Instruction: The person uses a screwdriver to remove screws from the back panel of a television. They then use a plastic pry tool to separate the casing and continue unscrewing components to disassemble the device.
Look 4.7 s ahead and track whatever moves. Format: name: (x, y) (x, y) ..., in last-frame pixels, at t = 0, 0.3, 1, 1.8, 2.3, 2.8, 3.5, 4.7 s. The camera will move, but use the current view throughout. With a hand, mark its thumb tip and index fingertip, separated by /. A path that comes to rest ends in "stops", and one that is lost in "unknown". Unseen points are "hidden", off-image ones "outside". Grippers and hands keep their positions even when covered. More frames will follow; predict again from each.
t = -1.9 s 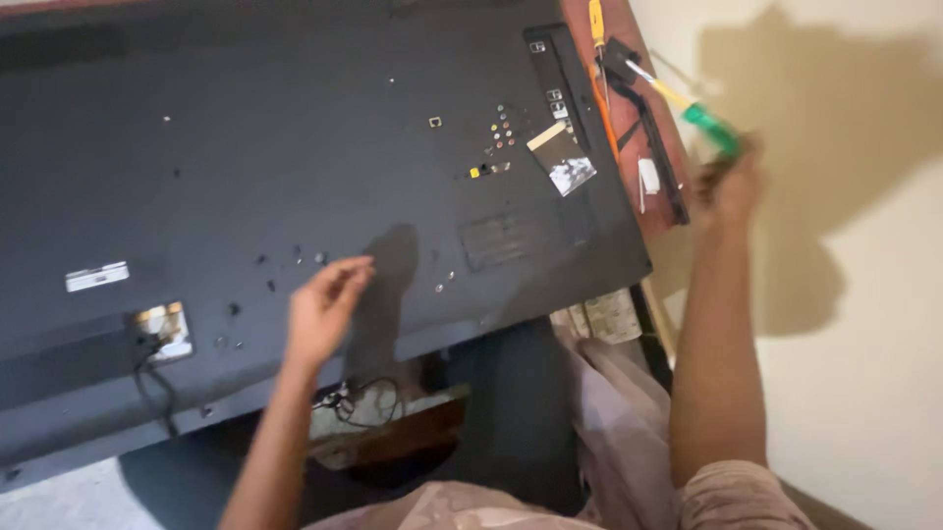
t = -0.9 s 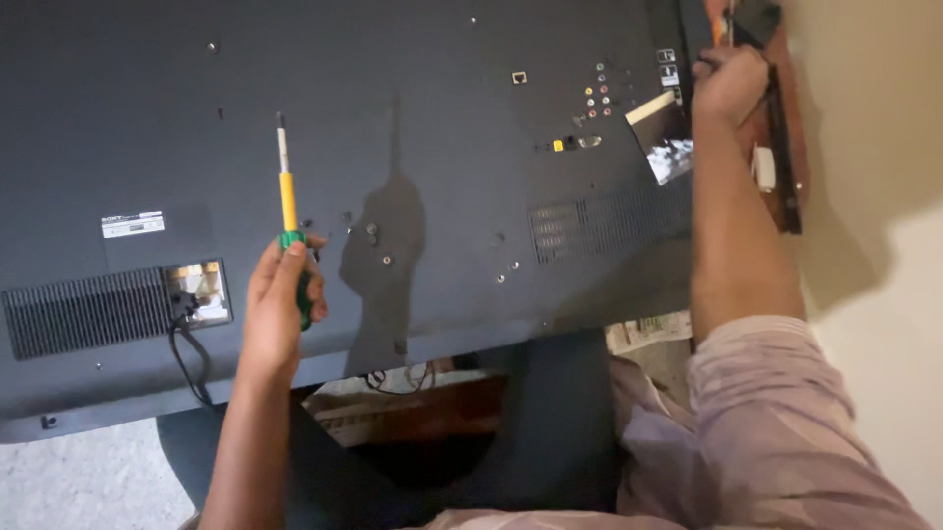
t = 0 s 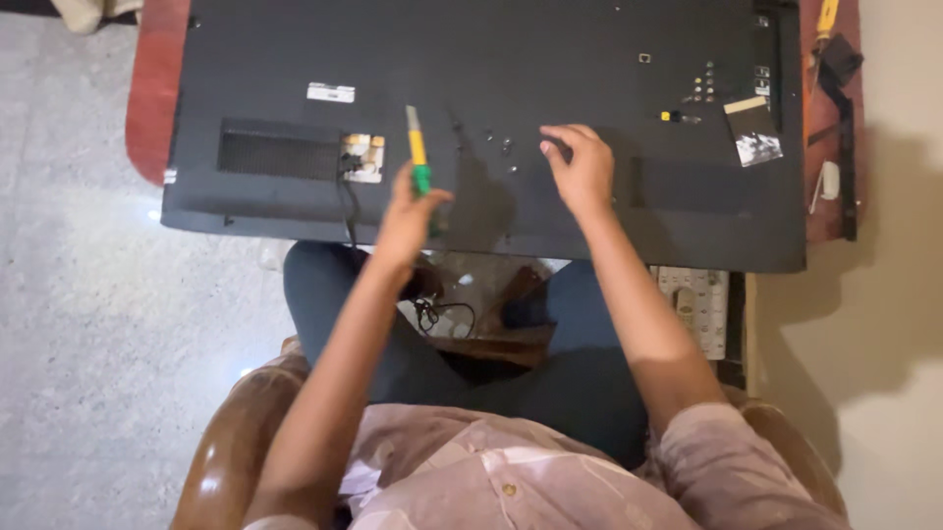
green and yellow screwdriver: (420, 166) (537, 196) (612, 195) (560, 165) (559, 146) (522, 149) (510, 128) (557, 161)
left hand: (438, 193)/(421, 161) (528, 214)/(510, 183) (480, 141)/(474, 133) (379, 163)/(376, 159) (414, 175)/(412, 165) (414, 174)/(407, 155) (480, 196)/(476, 170) (490, 174)/(489, 170)
right hand: (539, 152)/(539, 131) (536, 198)/(526, 169) (617, 180)/(594, 165) (527, 160)/(547, 151) (548, 135)/(544, 131) (509, 137)/(508, 133) (503, 124)/(498, 121) (569, 170)/(552, 149)

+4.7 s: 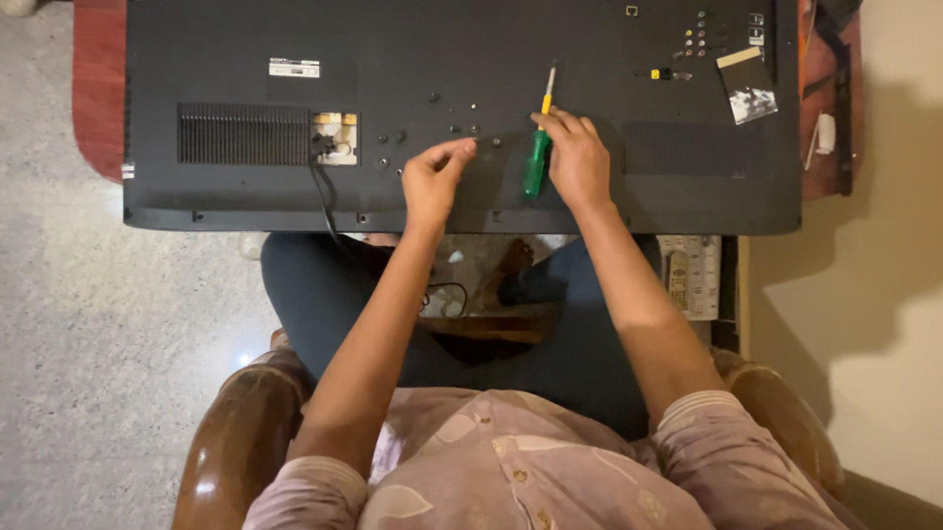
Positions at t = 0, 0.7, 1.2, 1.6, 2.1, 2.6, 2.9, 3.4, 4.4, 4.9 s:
small dark screw: (476, 140) (493, 159) (454, 149) (468, 154) (474, 161) (474, 169) (476, 166) (468, 174) hidden hidden
left hand: (472, 146)/(472, 141) (482, 167)/(482, 156) (446, 153)/(450, 144) (459, 160)/(459, 148) (462, 161)/(467, 158) (460, 169)/(467, 170) (465, 172)/(473, 165) (457, 166)/(464, 185) (464, 172)/(469, 181) (469, 171)/(474, 180)
right hand: (555, 137)/(536, 115) (498, 164)/(495, 155) (463, 154)/(460, 143) (478, 158)/(480, 150) (485, 169)/(492, 158) (483, 176)/(492, 169) (487, 176)/(495, 166) (480, 179)/(485, 172) (486, 179)/(493, 171) (486, 180)/(489, 164)

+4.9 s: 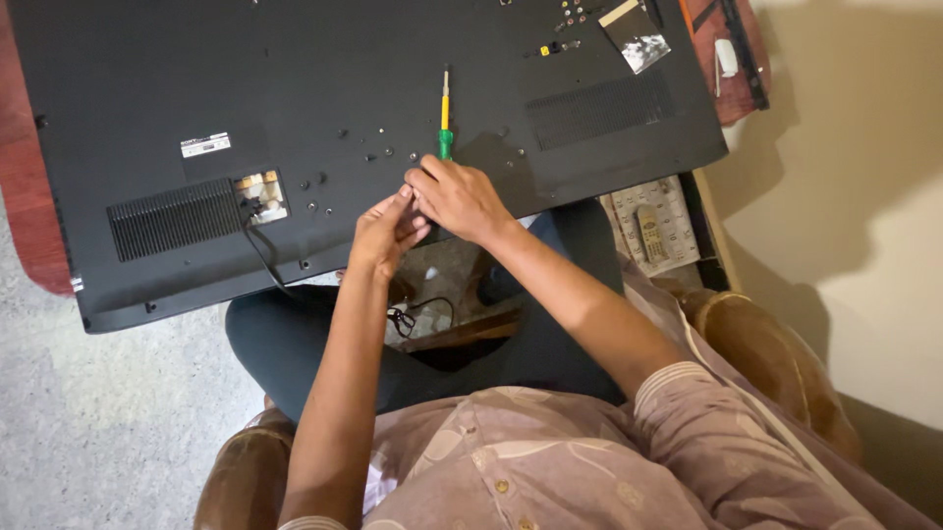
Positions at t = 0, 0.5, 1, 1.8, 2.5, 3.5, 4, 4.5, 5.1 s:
orange-handled brush: (687, 18) (687, 18) (687, 18) (687, 18) (687, 18) (576, 29) (421, 163) (418, 166) (426, 159)
left hand: (404, 189)/(414, 196) (397, 190)/(406, 190) (397, 190)/(408, 198) (381, 177)/(387, 172) (365, 201)/(372, 199) (376, 173)/(380, 162) (382, 154)/(386, 145) (381, 145)/(384, 134) (382, 145)/(389, 137)
right hand: (416, 194)/(414, 178) (408, 185)/(410, 180) (409, 192)/(410, 185) (496, 108)/(496, 103) (686, 20)/(693, 12) (586, 87)/(574, 91) (480, 195)/(443, 168) (474, 199)/(441, 170) (481, 194)/(450, 165)

